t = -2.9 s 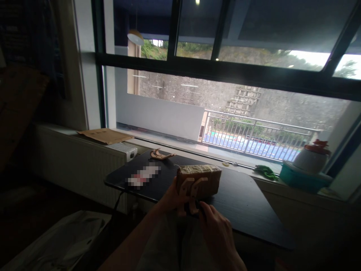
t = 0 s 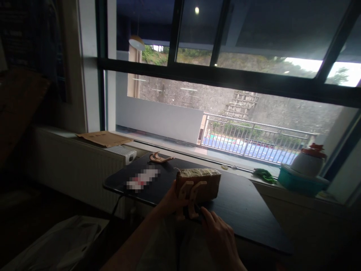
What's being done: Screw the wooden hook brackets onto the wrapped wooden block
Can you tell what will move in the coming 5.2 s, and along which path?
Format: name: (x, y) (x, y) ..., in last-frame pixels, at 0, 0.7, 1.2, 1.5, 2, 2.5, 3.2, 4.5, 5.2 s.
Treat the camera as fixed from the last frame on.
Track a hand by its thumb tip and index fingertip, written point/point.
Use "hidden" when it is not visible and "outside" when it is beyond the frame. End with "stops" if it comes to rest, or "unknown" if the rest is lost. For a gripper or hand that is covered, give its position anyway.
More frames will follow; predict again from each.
dark-handled screwdriver: (202, 215) (217, 210) (210, 209) (209, 209) (209, 207) (209, 206) (210, 206) (200, 201) (201, 199)
left hand: (189, 202)/(184, 181) (187, 189)/(184, 182) (186, 188)/(184, 181) (186, 188)/(184, 182) (186, 188)/(183, 182) (186, 188)/(183, 182) (187, 189)/(183, 182) (188, 191)/(184, 183) (188, 192)/(184, 183)
right hand: (206, 219)/(200, 209) (213, 207)/(212, 203) (206, 207)/(204, 203) (205, 206)/(204, 202) (204, 204)/(203, 200) (205, 203)/(203, 200) (206, 204)/(204, 202) stops

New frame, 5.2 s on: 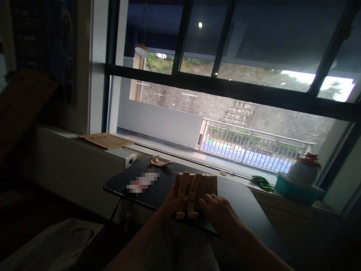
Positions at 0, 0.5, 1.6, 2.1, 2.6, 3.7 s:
dark-handled screwdriver: (201, 204) (202, 208) (199, 206) (198, 205) (200, 207) (213, 211)
left hand: (188, 197)/(184, 188) (189, 197)/(184, 188) (184, 190)/(185, 187) (185, 192)/(185, 187) unknown

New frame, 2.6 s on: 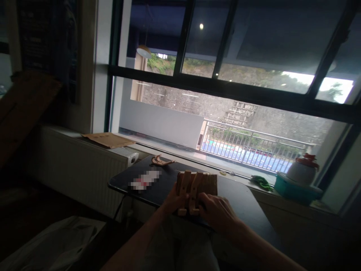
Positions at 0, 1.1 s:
dark-handled screwdriver: (201, 203) (213, 207)

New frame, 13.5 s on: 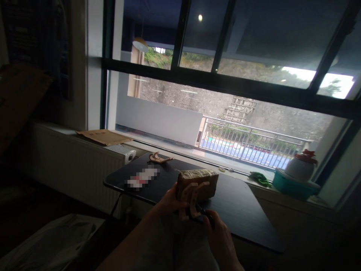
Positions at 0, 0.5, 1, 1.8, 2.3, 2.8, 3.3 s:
right hand: (207, 216)/(204, 212) (207, 213)/(203, 213) (206, 216)/(202, 212) (205, 215)/(200, 210) (205, 212)/(203, 205) (202, 209)/(198, 209) (207, 212)/(203, 207)

